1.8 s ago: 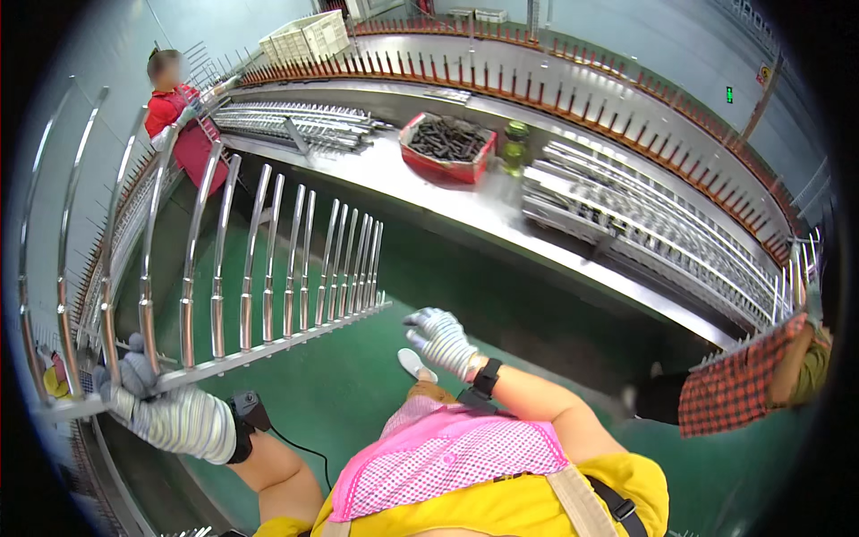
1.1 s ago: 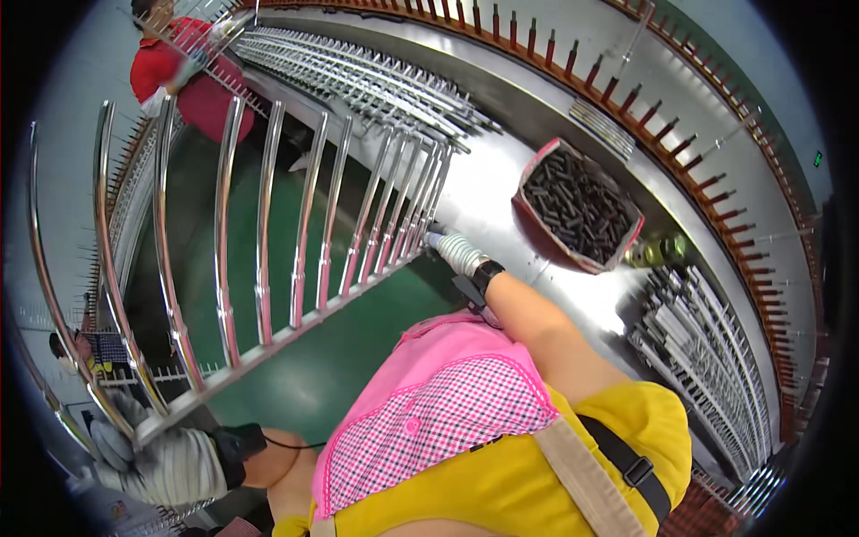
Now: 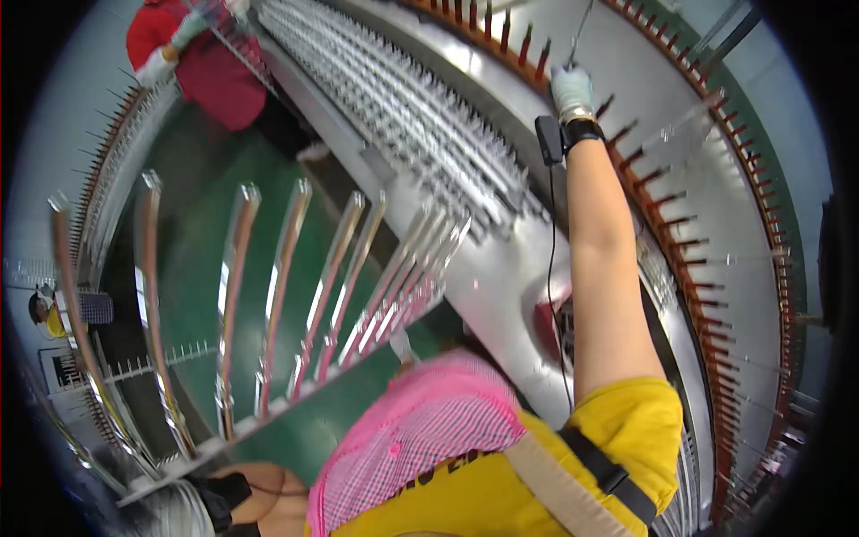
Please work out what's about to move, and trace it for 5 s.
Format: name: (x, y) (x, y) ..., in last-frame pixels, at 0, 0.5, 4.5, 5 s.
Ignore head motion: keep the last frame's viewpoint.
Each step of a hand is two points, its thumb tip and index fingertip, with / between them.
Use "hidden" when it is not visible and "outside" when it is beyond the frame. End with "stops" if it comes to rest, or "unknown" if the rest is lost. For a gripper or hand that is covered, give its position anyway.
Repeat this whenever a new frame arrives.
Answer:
long metal peg rack: (285, 405) (256, 339) hidden hidden
pair of chrome tubes: (448, 255) (454, 228) hidden hidden
pair of chrome tubes: hidden hidden (751, 309) (732, 290)
right hand: (558, 66)/(570, 69) (418, 264)/(414, 266) (724, 303)/(725, 303) (726, 290)/(725, 291)

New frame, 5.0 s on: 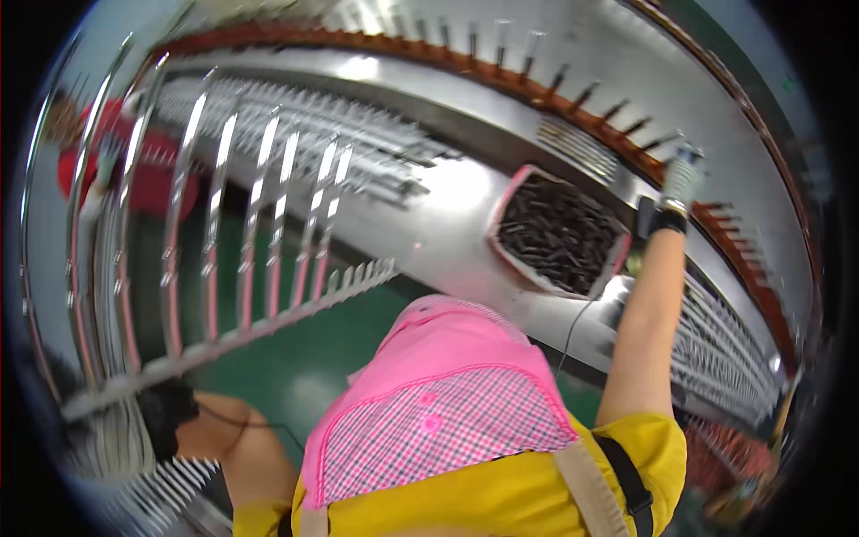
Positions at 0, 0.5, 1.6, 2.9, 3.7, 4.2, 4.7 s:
long metal peg rack: hidden (233, 377) (428, 407) (384, 492) (413, 444) (415, 445) (407, 452)
pair of chrome tubes: hidden (406, 234) (689, 126) hidden hidden hidden hidden
pair of chrome tubes: hidden hidden (498, 292) (510, 353) (546, 232) (681, 116) (708, 173)
pair of chrome tubes: hidden hidden hidden hidden (511, 323) (483, 312) (471, 321)
right hand: (678, 145)/(679, 148) (380, 294)/(375, 309) (674, 136)/(676, 137) (507, 306)/(494, 289) (506, 273)/(499, 275) (662, 140)/(663, 143) (705, 176)/(701, 176)

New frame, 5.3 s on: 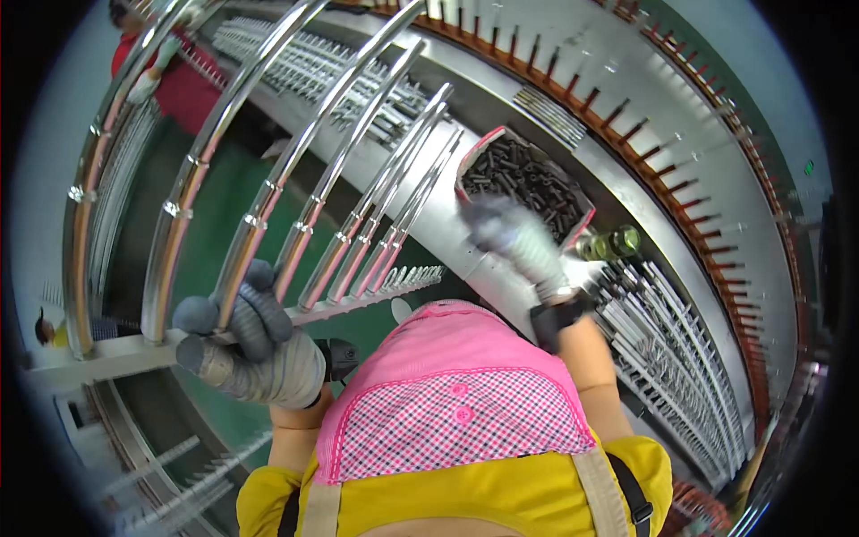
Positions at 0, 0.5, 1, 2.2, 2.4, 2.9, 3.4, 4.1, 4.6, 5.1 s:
long metal peg rack: (289, 320) (352, 269) (359, 271) (312, 415) (426, 208) (448, 245) (235, 270) (304, 250) (311, 261) (317, 252)
pair of chrome tubes: (419, 208) (464, 186) (726, 193) hidden hidden hidden hidden hidden hidden hidden
pair of chrome tubes: hidden hidden (451, 183) hidden hidden hidden (504, 164) (627, 173) (690, 139) (721, 190)
pair of chrome tubes: hidden hidden hidden hidden hidden hidden hidden (434, 174) (398, 183) (410, 178)
left hand: (178, 355)/(200, 293) (215, 273)/(263, 251) (235, 272)/(270, 236) (391, 409)/(381, 378) (475, 298)/(467, 276) (484, 292)/(443, 261) (187, 268)/(188, 225) (213, 218)/(234, 197) (210, 233)/(204, 206) (209, 223)/(207, 189)
right hand: (503, 222)/(490, 205) (412, 251)/(391, 250) (696, 167)/(696, 167) (629, 156)/(622, 149) (567, 212)/(557, 194) (502, 240)/(482, 239) (447, 209)/(437, 213) (567, 170)/(563, 172) (680, 146)/(684, 155) (713, 177)/(712, 183)

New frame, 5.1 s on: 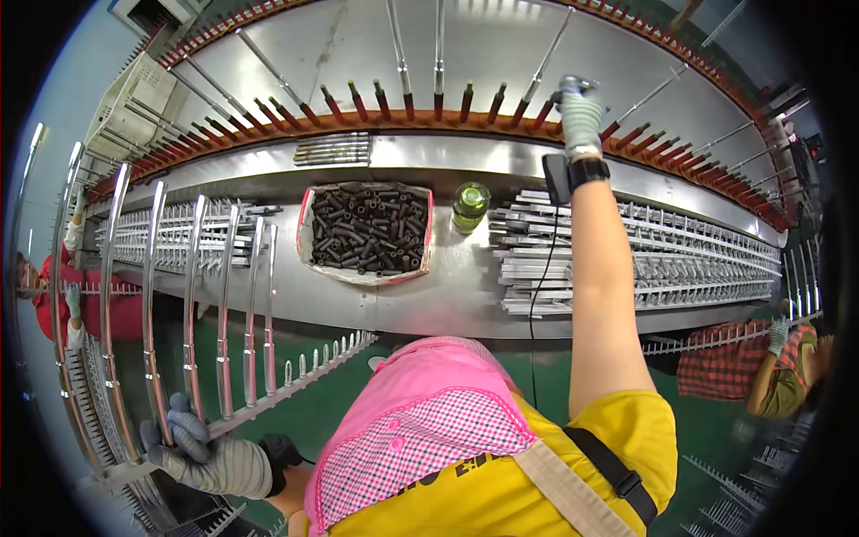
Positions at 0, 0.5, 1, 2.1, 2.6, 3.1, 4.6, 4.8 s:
long metal peg rack: (244, 416) (264, 476) (279, 472) (354, 464) (329, 477) (247, 455) (365, 432) (363, 432)
pair of chrome tubes: (270, 309) (305, 347) (406, 254) (496, 61) (523, 72) hidden hidden hidden
pair of chrome tubes: hidden hidden (325, 362) (358, 340) (326, 348) (312, 331) (512, 51) (453, 37)
left hand: (163, 447)/(146, 422) (209, 502)/(196, 468) (219, 486)/(255, 468) (282, 501)/(317, 484) (261, 507)/(274, 483) (258, 446)/(256, 407) (313, 453)/(330, 424) (314, 455)/(330, 422)
right hand: (561, 78)/(565, 83) (447, 219)/(438, 198) (347, 336)/(330, 338) (493, 94)/(495, 90) (526, 84)/(530, 92) (352, 363)/(338, 359) (484, 81)/(486, 78) (461, 80)/(464, 80)

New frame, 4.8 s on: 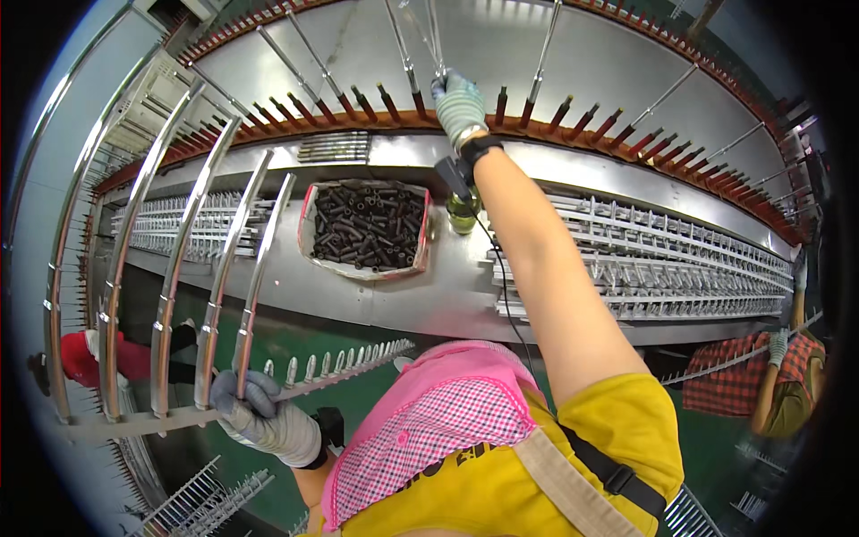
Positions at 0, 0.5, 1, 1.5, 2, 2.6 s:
long metal peg rack: (268, 397) (268, 444) (233, 321) (187, 412) (169, 413) (205, 421)
pair of chrome tubes: (429, 38) (525, 76) hidden hidden hidden hidden
pair of chrome tubes: hidden hidden hidden hidden (269, 301) (450, 47)
left hand: (218, 402)/(246, 383) (270, 424)/(276, 403) (277, 384)/(282, 379) (231, 412)/(205, 389) (146, 406)/(141, 381) (152, 433)/(150, 406)
right hand: (439, 80)/(445, 79) (524, 85)/(526, 84) (370, 284)/(371, 266) (260, 379)/(261, 380) (251, 351)/(254, 358) (429, 62)/(433, 63)

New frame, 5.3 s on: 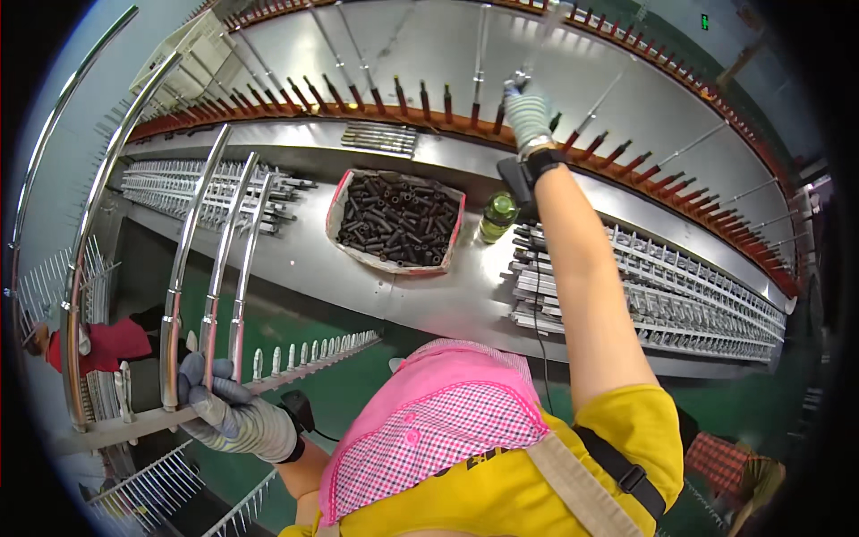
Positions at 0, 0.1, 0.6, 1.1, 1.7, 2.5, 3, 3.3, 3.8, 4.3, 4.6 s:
long metal peg rack: (248, 389) (247, 377) (244, 393) (208, 409) (221, 357) (252, 403) (258, 391) (227, 395) (200, 293) (244, 255) (208, 288)
pair of chrome tubes: (534, 54) (491, 37) (557, 92) hidden hidden hidden hidden hidden hidden hidden hidden
pair of chrome tubes: (246, 275) (252, 256) (235, 282) (240, 313) (326, 228) (509, 58) (589, 114) (590, 99) hidden hidden hidden
pair of chrome tubes: (184, 262) (189, 241) (174, 271) (206, 290) (249, 222) (190, 267) (193, 260) (217, 257) (252, 122) (419, 18) (429, 54)
left hand: (190, 393)/(188, 362) (184, 373)/(184, 344) (181, 393)/(180, 370) (226, 397)/(205, 378) (243, 347)/(221, 322) (216, 396)/(206, 372) (206, 390)/(199, 363) (225, 389)/(212, 351) (192, 283)/(212, 237) (288, 383)/(294, 318) (316, 364)/(297, 302)
right hand: (510, 80)/(518, 79) (490, 81)/(496, 82) (544, 93)/(546, 99) (437, 169)/(438, 156) (260, 307)/(253, 328) (506, 97)/(510, 96) (582, 112)/(585, 117) (554, 125)/(556, 122) (196, 297)/(167, 260) (233, 75)/(223, 91) (194, 156)/(160, 226)

